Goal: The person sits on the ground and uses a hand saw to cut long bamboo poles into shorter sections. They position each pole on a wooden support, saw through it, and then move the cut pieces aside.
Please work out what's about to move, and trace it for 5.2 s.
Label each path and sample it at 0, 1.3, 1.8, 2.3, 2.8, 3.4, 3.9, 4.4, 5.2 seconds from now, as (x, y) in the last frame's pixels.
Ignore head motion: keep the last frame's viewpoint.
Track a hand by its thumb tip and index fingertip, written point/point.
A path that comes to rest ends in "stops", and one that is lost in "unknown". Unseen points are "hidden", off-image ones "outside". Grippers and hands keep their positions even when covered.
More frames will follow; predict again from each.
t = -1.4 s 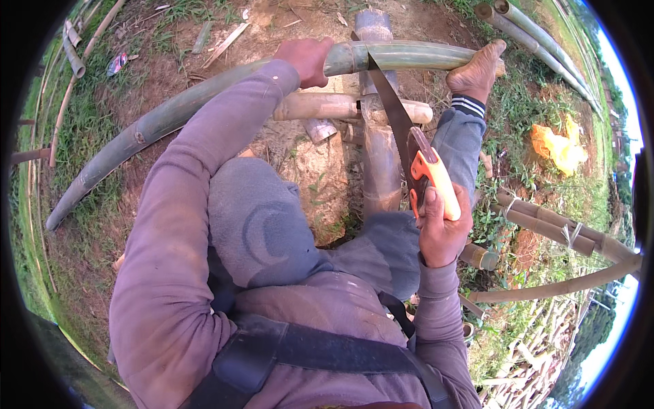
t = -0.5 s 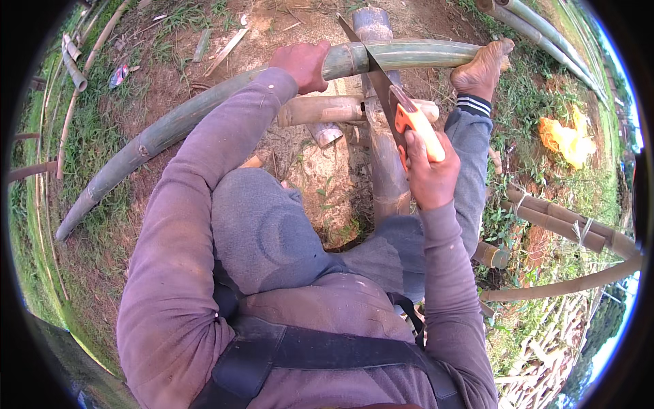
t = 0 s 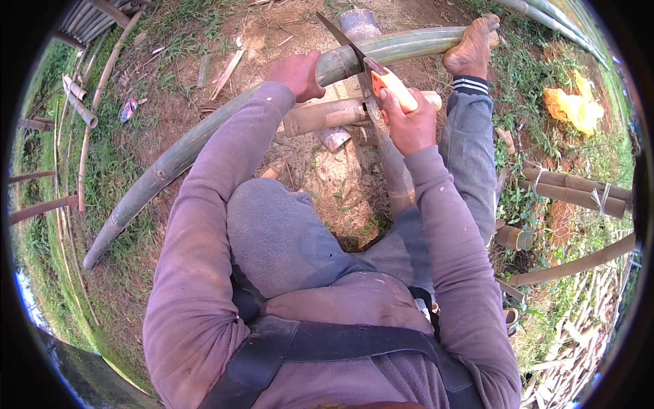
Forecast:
hand saw with orange handle: (366, 65) (396, 137) (377, 103) (371, 109) (396, 156) (388, 138) (378, 92) (370, 80) (338, 152)
long green bamboo pole: (215, 127) (209, 132) (210, 131) (206, 129) (184, 141) (214, 137) (199, 140) (197, 141) (211, 154)
short green bamboo section: (427, 41) (410, 45) (406, 55) (404, 51) (384, 43) (429, 60) (437, 55) (435, 55) (427, 77)
left hand: (318, 91)/(311, 61) (314, 94)/(307, 65) (317, 93)/(308, 61) (312, 92)/(301, 57) (308, 88)/(301, 55) (322, 107)/(314, 70) (320, 96)/(313, 68) (321, 100)/(319, 73) (325, 131)/(321, 95)
right hand: (385, 100)/(393, 103) (412, 185)/(419, 179) (397, 152)/(404, 144) (395, 159)/(404, 154) (411, 195)/(423, 187) (403, 175)/(413, 172) (396, 142)/(404, 140) (387, 126)/(396, 127) (415, 90)/(422, 97)

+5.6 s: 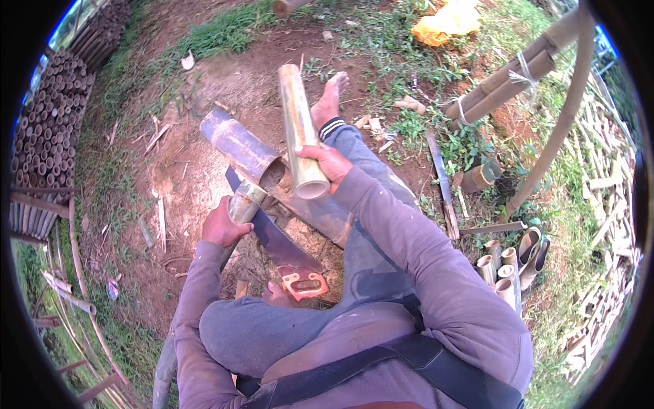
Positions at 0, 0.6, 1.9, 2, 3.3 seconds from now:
long green bamboo pole: (178, 332) (213, 202) (180, 335) (180, 335) (97, 367)
short green bamboo section: (300, 131) (631, 213) hidden hidden hidden
left hand: (251, 227)/(229, 199) (236, 204)/(215, 176) (175, 352)/(188, 348) (174, 352)/(185, 346) unknown

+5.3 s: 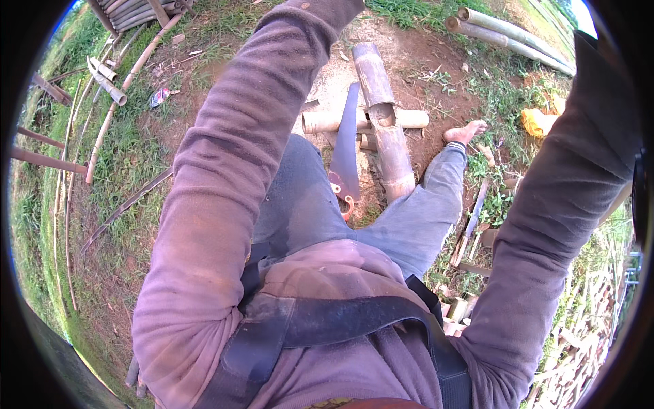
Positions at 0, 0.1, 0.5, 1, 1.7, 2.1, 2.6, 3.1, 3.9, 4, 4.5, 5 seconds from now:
long green bamboo pole: hidden hidden outside (216, 53) (268, 142) (260, 160) (249, 151) (255, 150) (232, 144) stops
long thin bamboo measuring strip: (148, 189) (148, 189) (148, 189) (148, 189) (148, 189) (148, 189) (148, 189) (184, 138) (139, 190) (137, 198) (148, 182) (158, 179)
left hand: outside outside outside (104, 166)/(101, 180) (175, 150)/(182, 153) (182, 159)/(189, 161) (223, 171)/(216, 167) (236, 150)/(227, 139) (243, 190)/(243, 181) (247, 187)/(246, 180) (267, 164)/(267, 161) (275, 166)/(274, 160)

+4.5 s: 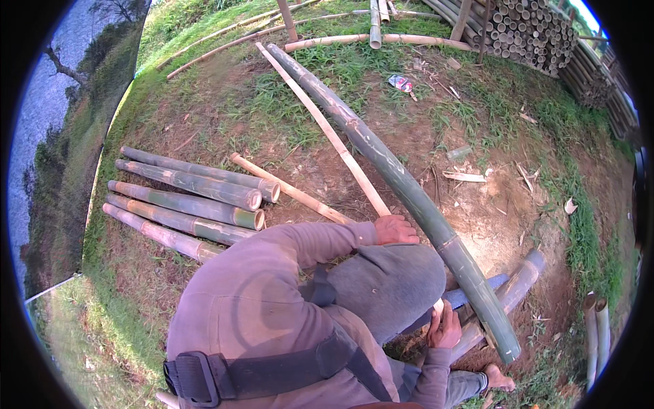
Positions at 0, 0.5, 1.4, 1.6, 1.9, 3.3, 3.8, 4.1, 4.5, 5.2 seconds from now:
hand saw with orange handle: (456, 298) (456, 298) (456, 298) (456, 298) (456, 298) (444, 405) outside (483, 398) (490, 386) (477, 393)
long green bamboo pole: (399, 179) (399, 179) (399, 179) (399, 179) (399, 179) (431, 209) (428, 203) (425, 202) stops
long thin bamboo measuring strip: (363, 181) (366, 185) (374, 195) (437, 226) (483, 259) (460, 270) (461, 265) stops
left hand: (405, 243)/(408, 241) (406, 250)/(411, 247) (417, 260)/(420, 257) (424, 256)/(437, 246) (439, 247)/(452, 236) (441, 233)/(451, 220) stops
right hand: (434, 312)/(447, 300) (436, 317)/(450, 305) (442, 327)/(458, 315) (464, 313)/(480, 303) (478, 301)/(493, 294) (397, 407)/(411, 403) (443, 402)/(458, 406) (445, 389)/(457, 389) (450, 382)/(461, 381) (439, 388)/(453, 389)

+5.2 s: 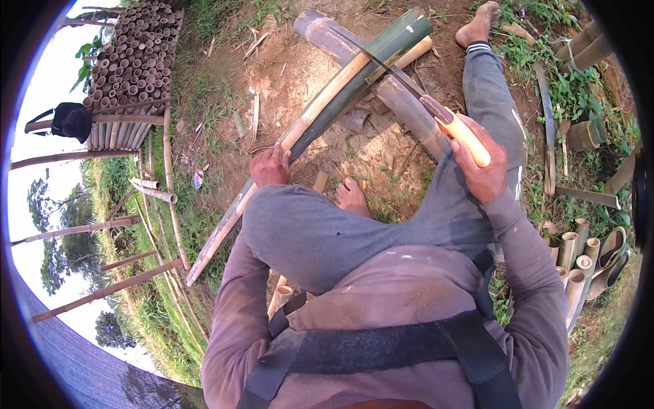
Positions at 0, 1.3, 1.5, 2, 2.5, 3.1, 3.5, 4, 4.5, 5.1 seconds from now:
hand saw with orange handle: (414, 94) (395, 53) (389, 51) (406, 70) (364, 43) (360, 42) (400, 73) (441, 105) (444, 110) (369, 51)
long green bamboo pole: (297, 149) (334, 154) (307, 150) (305, 149) (308, 147) (307, 146) (312, 146) stops
long thin bamboo measuring strip: (281, 149) (248, 212) stops
left hand: (286, 154)/(277, 145) (307, 165)/(289, 136) (322, 143)/(295, 109) (342, 121)/(322, 95) (342, 117)/(323, 94) (341, 117)/(323, 98) (342, 118)/(324, 95) (343, 118)/(325, 96) (342, 120)/(324, 95) (354, 111)/(331, 87)
right hand: (449, 137)/(454, 112) (450, 81)/(455, 66) (440, 80)/(441, 64) (460, 109)/(464, 89) (418, 64)/(420, 48) (417, 57)/(418, 44) (458, 105)/(460, 86) (490, 153)/(493, 126) (494, 159)/(499, 132) (422, 77)/(428, 59)

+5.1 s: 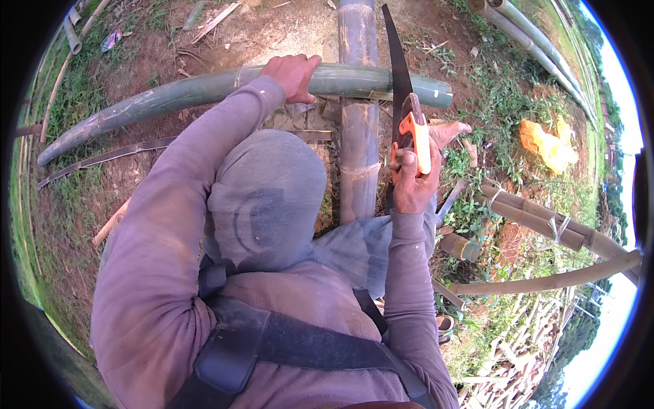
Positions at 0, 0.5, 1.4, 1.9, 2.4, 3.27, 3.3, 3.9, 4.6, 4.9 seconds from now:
hand saw with orange handle: (404, 98) (409, 183) (406, 79) (408, 95) (406, 154) (407, 127) (408, 143) (408, 133) (414, 123) (413, 141)
right hand: (408, 146)/(419, 135) (417, 248)/(419, 245) (420, 115)/(419, 121) (415, 146)/(416, 149) (416, 212)/(416, 216) (419, 169)/(419, 171) (421, 194)/(421, 195) (419, 181)/(420, 184) (430, 174)/(431, 180) (420, 196)/(422, 198)

